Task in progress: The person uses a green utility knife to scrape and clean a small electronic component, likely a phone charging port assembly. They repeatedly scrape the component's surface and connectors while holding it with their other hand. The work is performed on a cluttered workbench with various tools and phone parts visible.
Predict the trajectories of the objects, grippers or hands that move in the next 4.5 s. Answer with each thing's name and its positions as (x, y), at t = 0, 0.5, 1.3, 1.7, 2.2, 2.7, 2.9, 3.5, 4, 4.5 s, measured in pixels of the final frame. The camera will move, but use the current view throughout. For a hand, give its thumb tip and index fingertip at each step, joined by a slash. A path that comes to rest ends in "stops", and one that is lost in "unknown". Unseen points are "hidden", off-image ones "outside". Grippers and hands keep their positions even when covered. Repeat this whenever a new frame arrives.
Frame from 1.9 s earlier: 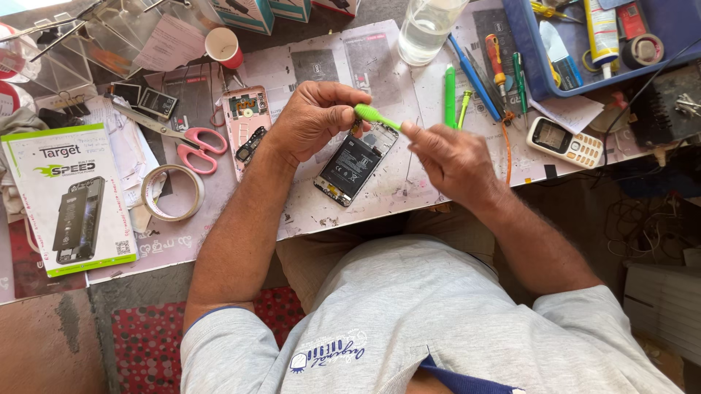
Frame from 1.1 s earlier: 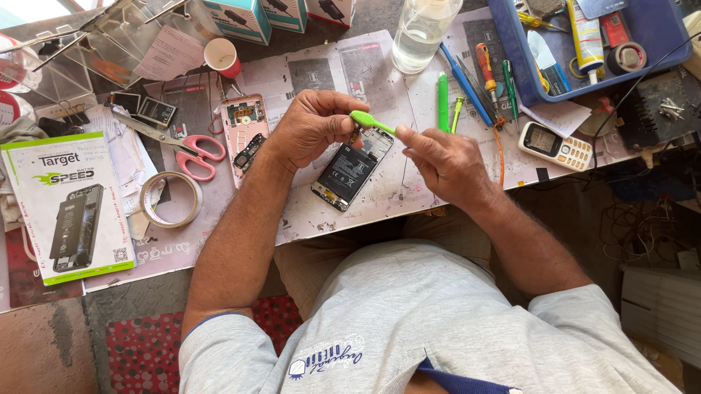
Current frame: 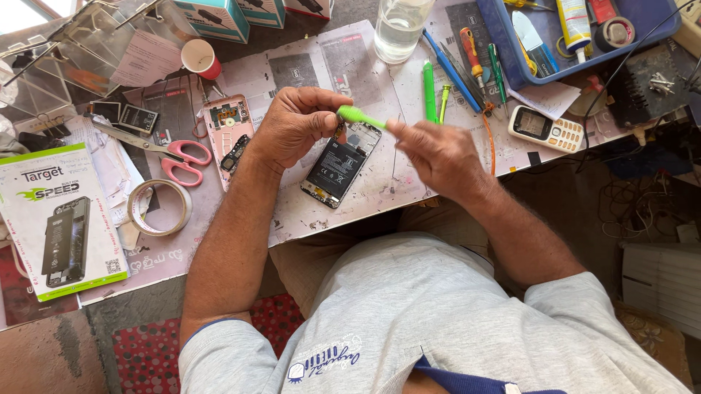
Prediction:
green and purple toothbrush: (388, 129) (391, 126) (389, 126) (385, 131) (392, 127) (392, 125) (388, 127) (385, 133) (379, 145) (380, 140)
right hand: (394, 148)/(386, 120) (396, 147)/(391, 119) (391, 146)/(383, 118) (387, 148)/(382, 118) (389, 145)/(383, 114) (392, 141)/(385, 115) (393, 146)/(386, 122) (397, 148)/(386, 128) (369, 157)/(362, 134) (380, 146)/(371, 124)

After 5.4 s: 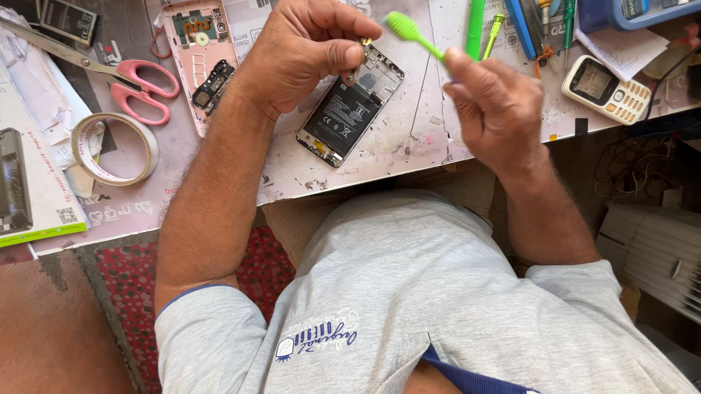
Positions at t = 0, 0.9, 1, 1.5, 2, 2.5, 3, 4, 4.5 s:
green and purple toothbrush: (445, 58) (418, 100) (417, 87) (418, 88) (436, 44) (434, 25) stops
small charging port circuit board: (360, 50) (366, 61) (366, 57) (358, 52) (362, 66) (381, 69) (382, 64) (381, 65) (384, 70)
left hand: (360, 55)/(371, 32) (364, 53)/(368, 39) (361, 50)/(367, 38) (351, 47)/(359, 30) (357, 54)/(361, 46) (367, 68)/(367, 62) (371, 94)/(377, 53) (374, 86)/(376, 56) (376, 87)/(378, 61)
right hand: (430, 77)/(436, 35) (409, 104)/(398, 75) (408, 106)/(396, 80) (424, 94)/(412, 70) (430, 73)/(435, 41) (393, 68)/(376, 50) (387, 60)/(388, 40) (381, 60)/(385, 40) (388, 70)/(393, 50)

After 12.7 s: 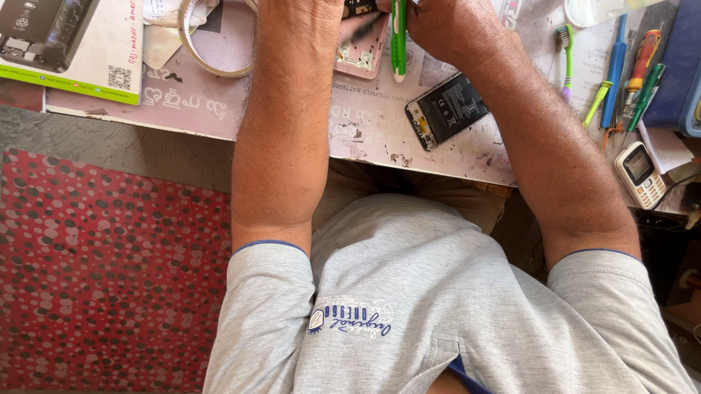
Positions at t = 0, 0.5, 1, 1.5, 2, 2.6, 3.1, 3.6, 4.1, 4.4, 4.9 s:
small charging port circuit board: hidden hidden hidden (383, 69) (409, 87) (440, 115) (462, 135) (453, 143) (454, 145) (453, 140) (444, 130)
green utility knife: (399, 33) (447, 55) (511, 84) (501, 87) (523, 104) (574, 155) (548, 182) (546, 181) (544, 184) stops
black phone speaker module: (359, 7) (404, 25) (462, 50) (446, 41) (469, 65) (537, 106) (519, 143) (515, 141) stops

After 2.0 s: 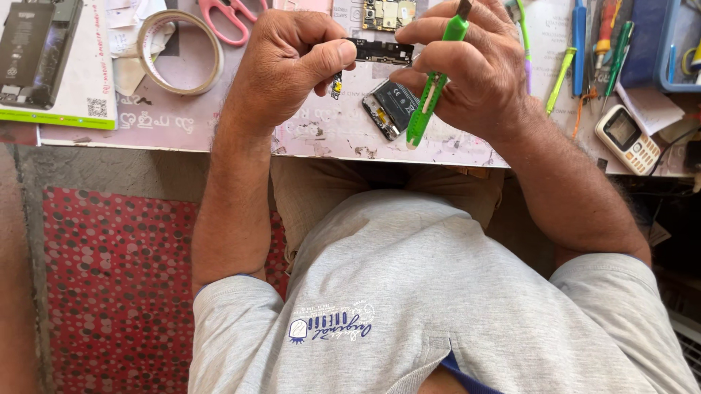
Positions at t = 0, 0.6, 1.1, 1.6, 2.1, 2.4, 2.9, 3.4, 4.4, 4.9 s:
small charging port circuit board: (336, 83) (376, 104) (406, 120) (403, 129) (403, 131) (401, 126) (393, 118) (375, 121) (385, 128) (378, 125)
green utility knife: (437, 79) (519, 120) (507, 152) (507, 152) (508, 155) (507, 154) stops
black phone speaker module: (381, 51) (471, 77) (468, 117) stops
left hand: (352, 48)/(351, 62) (375, 74)/(380, 73) (407, 117)/(409, 103) (391, 131)/(396, 127) (395, 134)/(396, 130) (396, 128)/(395, 121) (396, 126)/(396, 103) (382, 134)/(382, 109) (383, 126)/(380, 120) (370, 124)/(376, 111)
right hand: (381, 76)/(418, 61) (472, 95)/(513, 94) (463, 129)/(508, 131) (466, 131)/(507, 138) (467, 135)/(507, 140) (466, 133)/(505, 139) (466, 133)/(502, 137) (463, 137)/(500, 138) (465, 135)/(502, 135) (467, 134)/(505, 133)

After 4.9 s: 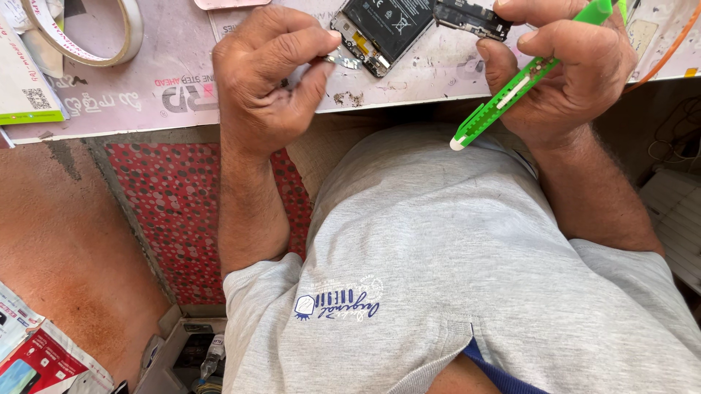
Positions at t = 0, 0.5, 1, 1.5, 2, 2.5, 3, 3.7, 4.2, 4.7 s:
small charging port circuit board: (342, 60) (345, 52) (354, 51) (364, 54) (365, 57) (367, 57) (368, 54) (364, 52) (368, 48) (362, 58)
green utility knife: (530, 74) (520, 59) (529, 52) (535, 54) (542, 53) (533, 52) (534, 53) (552, 63) (605, 41) (553, 22)
black phone speaker module: (472, 19) (468, 21) (469, 19) (467, 20) (470, 21) (469, 18) (471, 14) (504, 20) (531, 2) (510, 18)
left hand: (335, 59)/(331, 42) (345, 59)/(347, 34) (348, 50)/(352, 26) (356, 53)/(359, 29) (358, 65)/(362, 35) (355, 63)/(359, 38) (355, 59)/(356, 37) (350, 57)/(352, 36) (355, 54)/(355, 33) (360, 66)/(355, 39)
right hand: (477, 48)/(535, 41) (470, 57)/(530, 46) (476, 59)/(528, 46) (478, 58)/(523, 52) (474, 59)/(526, 53) (471, 56)/(527, 49) (484, 52)/(532, 46) (505, 48)/(551, 54) (532, 31)/(562, 28) unknown

